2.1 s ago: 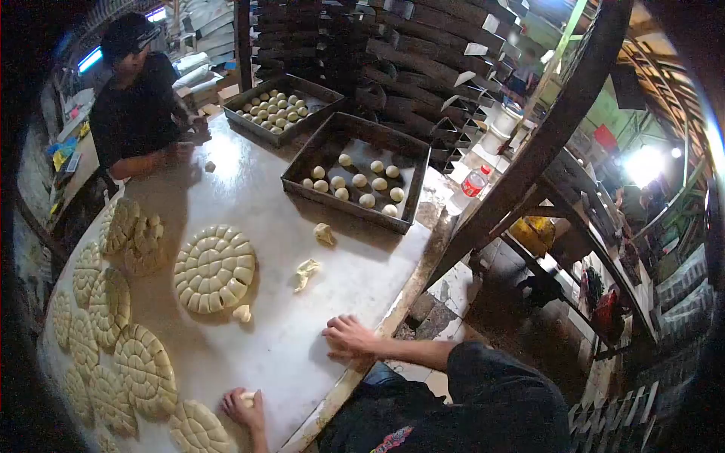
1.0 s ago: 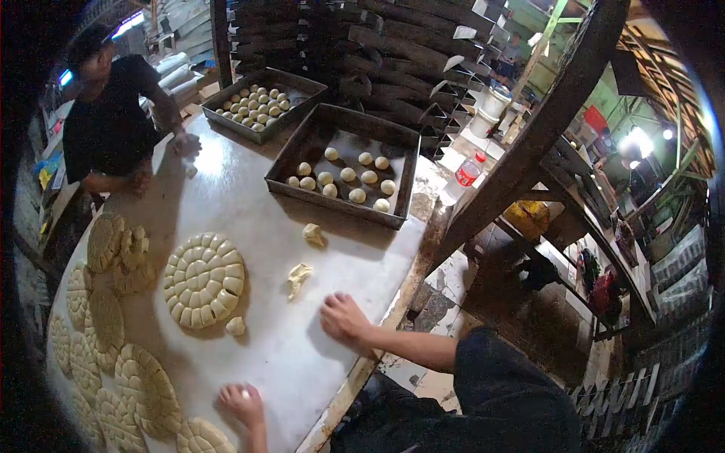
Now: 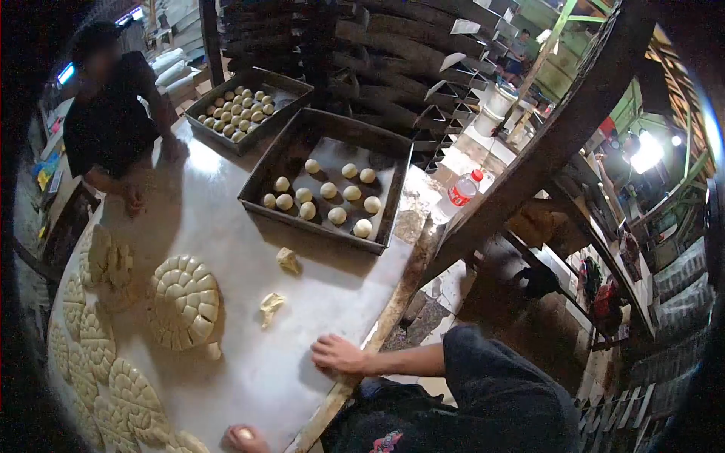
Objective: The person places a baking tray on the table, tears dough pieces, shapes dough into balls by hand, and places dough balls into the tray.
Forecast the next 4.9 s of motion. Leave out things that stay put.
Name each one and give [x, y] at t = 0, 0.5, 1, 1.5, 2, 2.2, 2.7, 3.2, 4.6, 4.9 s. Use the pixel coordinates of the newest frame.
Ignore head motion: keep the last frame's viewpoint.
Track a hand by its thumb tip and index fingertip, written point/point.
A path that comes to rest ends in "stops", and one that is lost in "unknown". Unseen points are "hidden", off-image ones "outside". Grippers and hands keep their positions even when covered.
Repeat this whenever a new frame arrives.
dough ball: [244, 434] [240, 442] [227, 438] [278, 162] [306, 182] stops
dough ball: [326, 354] [324, 356] [322, 360] [351, 358] [386, 144] [331, 161] stops
small dough piece: [213, 351] [213, 351] [213, 351] [213, 351] [213, 351] [213, 351] [215, 345] [202, 345] [232, 418] [207, 382]
torn dough piece: [271, 308] [271, 308] [271, 308] [271, 308] [271, 308] [271, 308] [273, 307] [329, 322] [333, 312] [308, 312]
left hand: [242, 428]/[243, 431] [242, 432]/[237, 437] [234, 439]/[226, 433] [295, 144]/[288, 136] [240, 244]/[232, 238] [184, 373]/[182, 372] [219, 345]/[213, 341] [209, 349]/[194, 339] [229, 414]/[234, 413] [216, 378]/[212, 381]
right hand: [318, 362]/[316, 357] [327, 362]/[314, 356] [325, 372]/[315, 362] [362, 344]/[343, 332] [395, 122]/[396, 117] [323, 169]/[325, 160] [276, 321]/[270, 315] [325, 324]/[331, 313] [328, 311]/[332, 307] [293, 320]/[302, 306]

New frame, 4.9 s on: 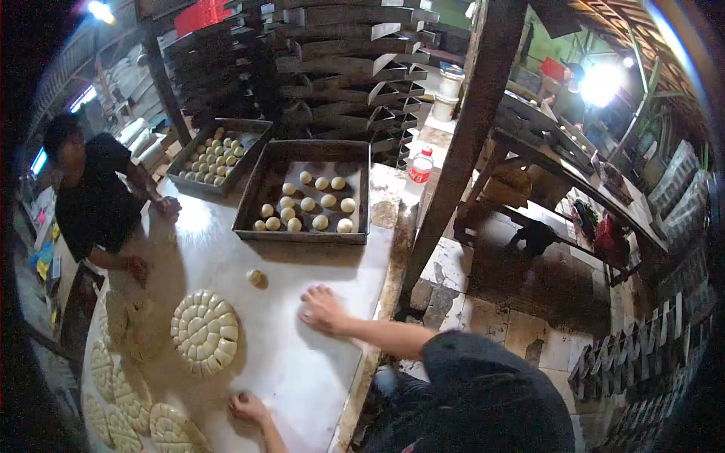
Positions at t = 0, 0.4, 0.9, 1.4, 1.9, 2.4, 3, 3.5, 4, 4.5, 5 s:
small dough piece: [241, 399] [270, 423] [278, 415] [278, 432] [260, 425] [251, 289] [258, 227] [269, 195] stops
torn dough piece: [314, 306] [334, 322] [331, 321] [332, 327] [330, 334] [339, 349] [368, 238] [299, 193] stops
dough piece: hidden hidden hidden hidden hidden hidden hidden hidden hidden outside [217, 432]
left hand: [248, 394]/[245, 397] [275, 414]/[265, 417] [285, 408]/[277, 412] [280, 420]/[273, 425] [264, 420]/[258, 421] [261, 271]/[253, 265] [267, 209]/[252, 208] [319, 392]/[316, 391] outside/[280, 451] outside outside
right hand: [303, 317]/[308, 303] [328, 329]/[323, 320] [330, 323]/[322, 316] [330, 327]/[322, 320] [326, 337]/[323, 329] [342, 352]/[330, 340] [380, 211]/[367, 202] [292, 266]/[289, 258] [280, 424]/[276, 422] outside [214, 430]/[210, 423]

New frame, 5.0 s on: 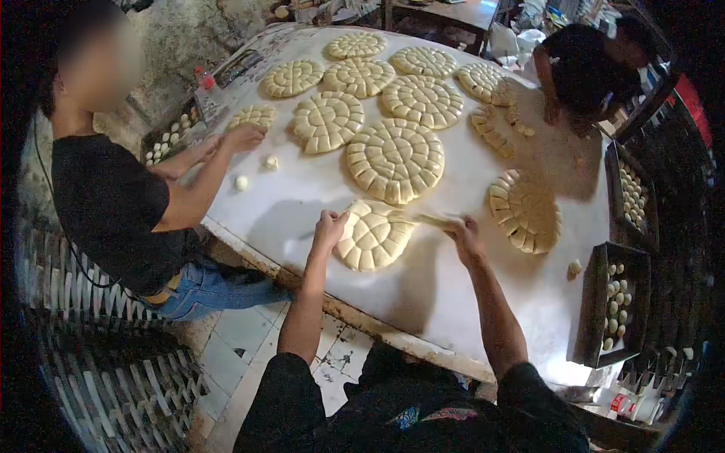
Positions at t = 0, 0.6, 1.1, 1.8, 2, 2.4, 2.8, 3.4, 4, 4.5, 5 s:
dough piece: [446, 223] [497, 309] [512, 394] [519, 345] [548, 326] [524, 355] [520, 305] [526, 314] [518, 334] [523, 371] [633, 357]
dough piece: [342, 219] [330, 234] [308, 277] [443, 283] [459, 259] [428, 299] [465, 270] [438, 263] [418, 264] [610, 311] [610, 345]
left hand: [349, 213]/[339, 221] [333, 240]/[313, 229] [310, 287]/[297, 279] [470, 299]/[462, 287] [488, 259]/[479, 260] [460, 303]/[460, 298] [497, 276]/[492, 276] [465, 268]/[460, 270] [440, 275]/[441, 266] [629, 328]/[631, 317] [630, 351]/[630, 344]
right hand: [454, 224]/[454, 215] [510, 310]/[505, 300] [525, 409]/[527, 398] [521, 347]/[535, 343] [557, 320]/[562, 324] [542, 343]/[548, 340] [541, 309]/[544, 308] [549, 315]/[551, 315] [538, 334]/[546, 330] [557, 381]/[558, 369] [652, 365]/[654, 365]

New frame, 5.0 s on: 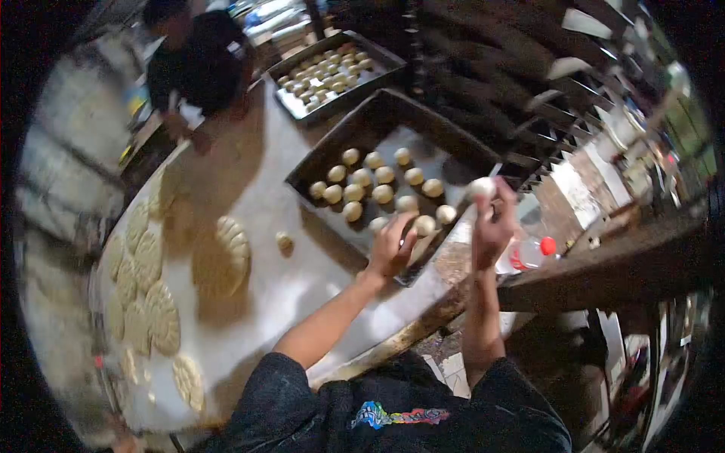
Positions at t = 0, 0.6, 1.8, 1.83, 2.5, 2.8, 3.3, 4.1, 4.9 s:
dough piece: [481, 189] hidden hidden hidden [451, 190] stops
dough piece: hidden hidden [231, 380] [232, 380] [268, 345] [267, 344] [238, 339] [243, 334] [208, 348]
dough piece: hidden hidden hidden hidden hidden [281, 352] [326, 321] [294, 318] [327, 310]
left hand: [415, 228]/[415, 216] [235, 379]/[238, 381] [228, 386]/[229, 388] [233, 385]/[233, 386] [253, 349]/[252, 343] [253, 351]/[254, 343] [233, 330]/[224, 332] [237, 329]/[236, 330] [208, 343]/[206, 344]
right hand: [482, 193]/[494, 181] [276, 370]/[272, 368] [293, 381]/[289, 376] [299, 383]/[296, 379] [328, 323]/[325, 319] [259, 363]/[251, 340] [305, 323]/[307, 306] [271, 321]/[272, 318] [304, 314]/[304, 311]

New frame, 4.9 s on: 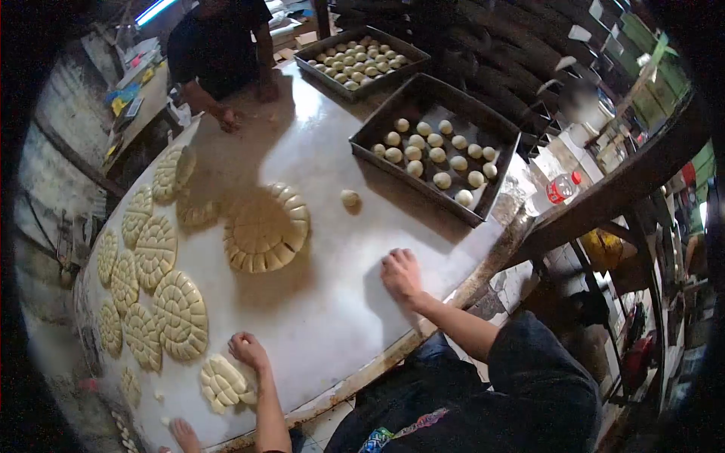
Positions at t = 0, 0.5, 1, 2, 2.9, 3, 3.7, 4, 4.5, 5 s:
dough piece: [242, 344] [398, 120] [425, 117] stops
dough piece: [397, 267] [414, 308] [479, 126] hidden [471, 130] stops
dough piece: hidden hidden hidden [265, 364] [309, 350] [307, 360] [257, 313] [305, 343] [291, 332] [262, 343]
dough piece: hidden hidden hidden hidden [406, 255] [406, 281] [401, 237] [381, 283] [388, 273] [387, 285]
left hand: [248, 335]/[244, 337] [417, 114]/[408, 105] [388, 200]/[383, 196] [243, 371]/[244, 365] [304, 344]/[296, 342] [314, 351]/[298, 348] [258, 309]/[256, 310] [307, 336]/[305, 338] [291, 325]/[289, 326] [276, 340]/[267, 336]
right hand: [386, 267]/[386, 263] [437, 302]/[419, 289] [493, 118]/[498, 116] [281, 349]/[283, 347] [408, 257]/[402, 251] [403, 290]/[400, 272] [372, 245]/[376, 243] [355, 288]/[356, 284] [374, 276]/[374, 273] [385, 288]/[385, 276]

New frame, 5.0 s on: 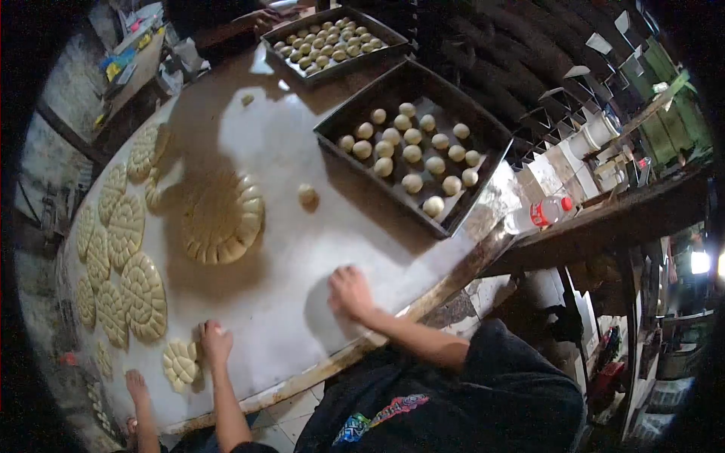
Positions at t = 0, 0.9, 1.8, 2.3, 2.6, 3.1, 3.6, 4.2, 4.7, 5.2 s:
small scored dough slab: [181, 364] [181, 364] [190, 348] [189, 367] stops
dough piece: [215, 332] [423, 122] stops
dough piece: [343, 285] [502, 154] hidden hidden hidden [486, 144] stops
dough piece: hidden hidden [178, 363] [232, 410] [299, 397] [259, 336] [229, 333] [212, 321] [287, 305] [407, 185]
dough piece: hidden hidden hidden hidden [289, 383] [371, 275] [365, 263] [387, 241] [373, 296] [456, 182]
left hand: [226, 333]/[217, 327] [425, 156]/[417, 136] [178, 362]/[176, 367] [235, 414]/[234, 417] [305, 388]/[286, 375] [251, 321]/[237, 321] [230, 326]/[227, 327] [215, 314]/[211, 315] [294, 305]/[284, 296] [409, 187]/[404, 175]
right hand: [334, 295]/[334, 282] [518, 145]/[531, 141] [230, 332]/[227, 330] [257, 340]/[252, 338] [278, 376]/[271, 371] [377, 273]/[373, 260] [361, 264]/[361, 255] [379, 239]/[383, 233] [372, 305]/[363, 289] [458, 187]/[465, 171]

